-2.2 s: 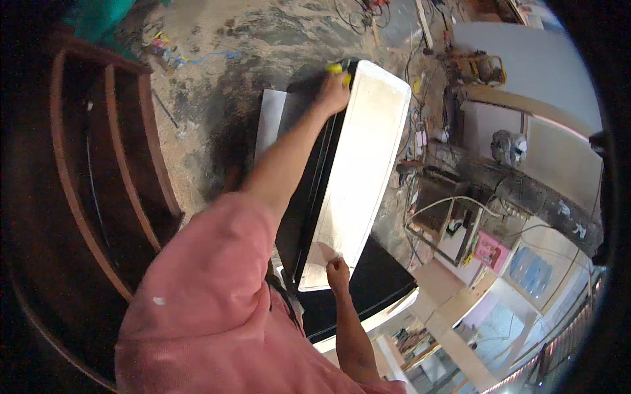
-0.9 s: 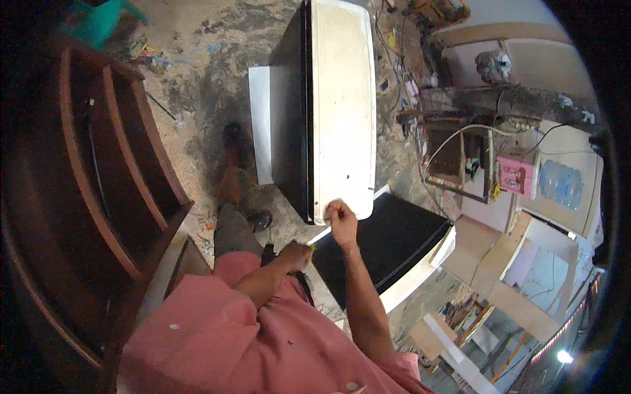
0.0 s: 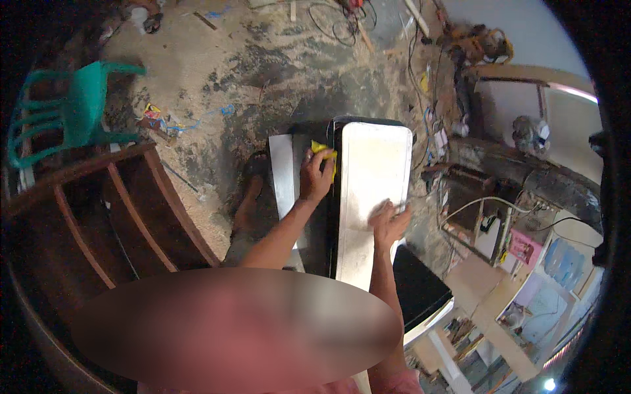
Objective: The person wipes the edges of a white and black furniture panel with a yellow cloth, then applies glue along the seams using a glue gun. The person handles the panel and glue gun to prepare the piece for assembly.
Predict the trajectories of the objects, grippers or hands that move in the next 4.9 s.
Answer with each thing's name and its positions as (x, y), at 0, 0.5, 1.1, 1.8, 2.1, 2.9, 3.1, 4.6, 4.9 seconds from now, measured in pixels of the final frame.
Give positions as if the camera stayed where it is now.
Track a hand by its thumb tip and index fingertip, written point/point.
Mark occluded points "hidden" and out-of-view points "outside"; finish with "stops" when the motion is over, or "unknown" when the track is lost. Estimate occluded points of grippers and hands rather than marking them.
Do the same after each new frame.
yellow cloth: (323, 152) (356, 119) (355, 116) (304, 129) (317, 112) (345, 105) (408, 138) hidden hidden
left hand: (332, 159)/(330, 152) (354, 128)/(360, 122) (354, 127)/(361, 120) (303, 134)/(305, 127) (317, 110)/(322, 110) (344, 123)/(355, 115) (409, 145)/(414, 134) (210, 226)/(206, 214) (171, 244)/(165, 240)
right hand: (389, 204)/(409, 205) (384, 211)/(403, 214) (380, 211)/(399, 215) (379, 212)/(398, 214) (381, 212)/(399, 215) (384, 212)/(401, 215) (386, 212)/(403, 214) (364, 224)/(387, 219) (325, 302)/(341, 293)

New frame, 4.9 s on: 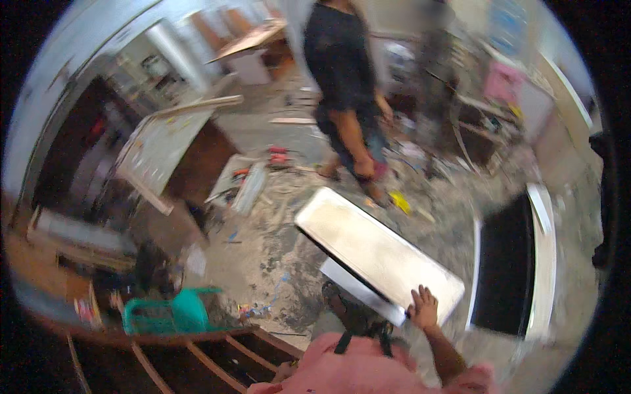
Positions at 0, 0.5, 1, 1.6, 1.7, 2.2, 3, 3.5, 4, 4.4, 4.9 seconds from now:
yellow cloth: hidden (327, 255) (394, 300) (437, 329) (452, 342) outside (529, 327) (512, 320) (522, 318) (534, 311) (538, 310)
left hand: (290, 359)/(287, 360) (333, 250)/(332, 253) (401, 297)/(401, 301) (440, 327)/(442, 326) (456, 338)/(456, 336) (478, 320)/(478, 315) (545, 299)/(547, 296) stops
right hand: (411, 308)/(415, 291) (429, 342)/(432, 338) (395, 340)/(407, 335) (433, 337)/(441, 324) (453, 343)/(457, 333) outside (531, 326)/(529, 328) (511, 323)/(511, 322) (520, 320)/(522, 319) (532, 313)/(533, 313) (538, 311)/(538, 310)

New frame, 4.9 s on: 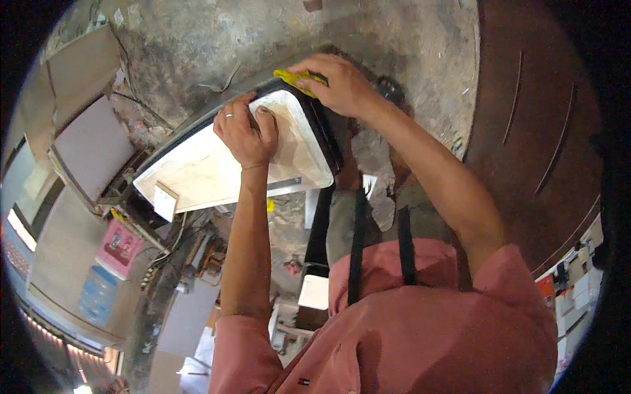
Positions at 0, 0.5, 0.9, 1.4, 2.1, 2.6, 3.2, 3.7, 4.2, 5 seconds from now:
yellow cloth: (294, 80) (292, 80) (184, 139) (219, 126) (239, 115) (193, 110) (237, 117) (280, 99) (287, 94) (206, 130)
small white scrap: hidden hidden (222, 140) (191, 159) stops
left hand: (262, 109)/(252, 94) (265, 108)/(230, 96) (232, 130)/(206, 136) (195, 153)/(184, 160) (196, 152)/(185, 157) stops
right hand: (297, 79)/(294, 72) (297, 78)/(290, 75) (186, 144)/(185, 140) (227, 122)/(223, 121) (245, 110)/(241, 112) (183, 113)/(193, 110) (240, 113)/(237, 114) (288, 96)/(278, 95) (303, 102)/(275, 89) (218, 126)/(205, 130)

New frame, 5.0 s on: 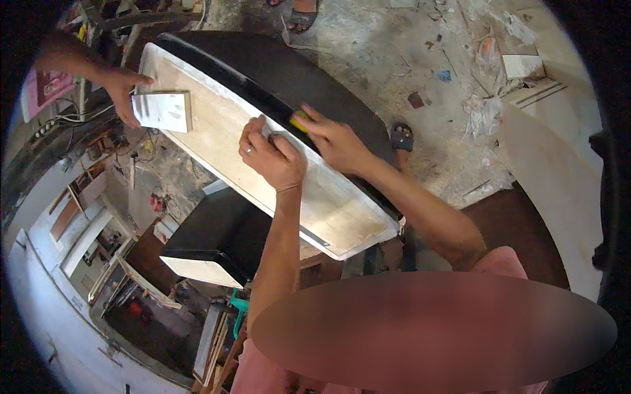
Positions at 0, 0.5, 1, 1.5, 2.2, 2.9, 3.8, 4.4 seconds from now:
yellow cloth: (300, 121) (369, 173) (240, 75) (269, 85) (237, 69) (200, 44) (421, 75) (447, 75)
left hand: (276, 135)/(263, 117) (281, 136)/(267, 118) (279, 135)/(265, 117) (286, 133)/(273, 116) (299, 152)/(288, 134) (298, 145)/(283, 127) (432, 235)/(418, 228) (381, 267)/(373, 251)
right hand: (314, 136)/(298, 120) (382, 184)/(363, 171) (255, 86)/(237, 76) (287, 97)/(266, 85) (248, 80)/(230, 71) (212, 55)/(193, 47) (434, 73)/(426, 70) (455, 79)/(438, 68)

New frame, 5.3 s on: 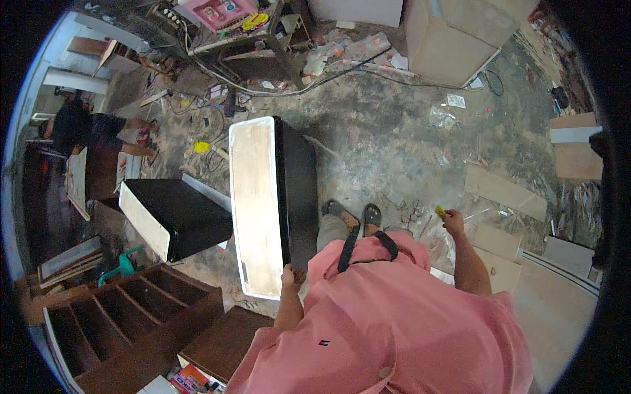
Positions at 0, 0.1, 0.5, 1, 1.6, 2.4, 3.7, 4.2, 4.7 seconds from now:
yellow cloth: (441, 212) (430, 206) (415, 179) (310, 112) (276, 128) (244, 138) (247, 248) (255, 292) (246, 140)
left hand: (289, 263)/(296, 264) (289, 258)/(296, 258) (289, 229)/(295, 230) (289, 217)/(288, 217) (240, 159)/(243, 164) (241, 160)/(244, 162) (273, 262)/(266, 270) (272, 258)/(266, 267) (274, 267)/(267, 274)
right hand: (441, 213)/(442, 213) (433, 208)/(432, 207) (418, 179)/(419, 178) (319, 109)/(318, 109) (285, 127)/(282, 128) (260, 129)/(257, 130) (247, 240)/(253, 245) (254, 285)/(259, 291) (239, 123)/(246, 131)

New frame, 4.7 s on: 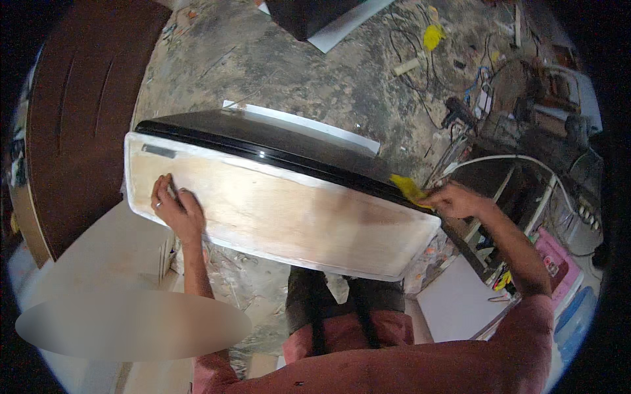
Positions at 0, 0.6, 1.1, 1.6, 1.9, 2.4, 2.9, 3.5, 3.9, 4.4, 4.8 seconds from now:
yellow cloth: (410, 190) (412, 194) (259, 143) (161, 119) (338, 163) (422, 220) (396, 252) (333, 273) (287, 285) (290, 245) (149, 177)
left hand: (180, 193)/(168, 176) (166, 193)/(155, 177) (184, 193)/(171, 178) (193, 187)/(174, 171) (183, 189)/(171, 174) (170, 184)/(154, 170) (256, 207)/(219, 187) (240, 317)/(231, 309) (262, 304)/(257, 288) (287, 246)/(285, 234) (154, 186)/(149, 178)
right hand: (438, 206)/(421, 204) (422, 205)/(417, 197) (260, 147)/(262, 145) (159, 122)/(160, 115) (345, 168)/(331, 160) (429, 214)/(425, 206) (393, 252)/(396, 249) (404, 248)/(409, 244) (291, 282)/(289, 275) (371, 267)/(374, 250) (418, 289)/(418, 291)

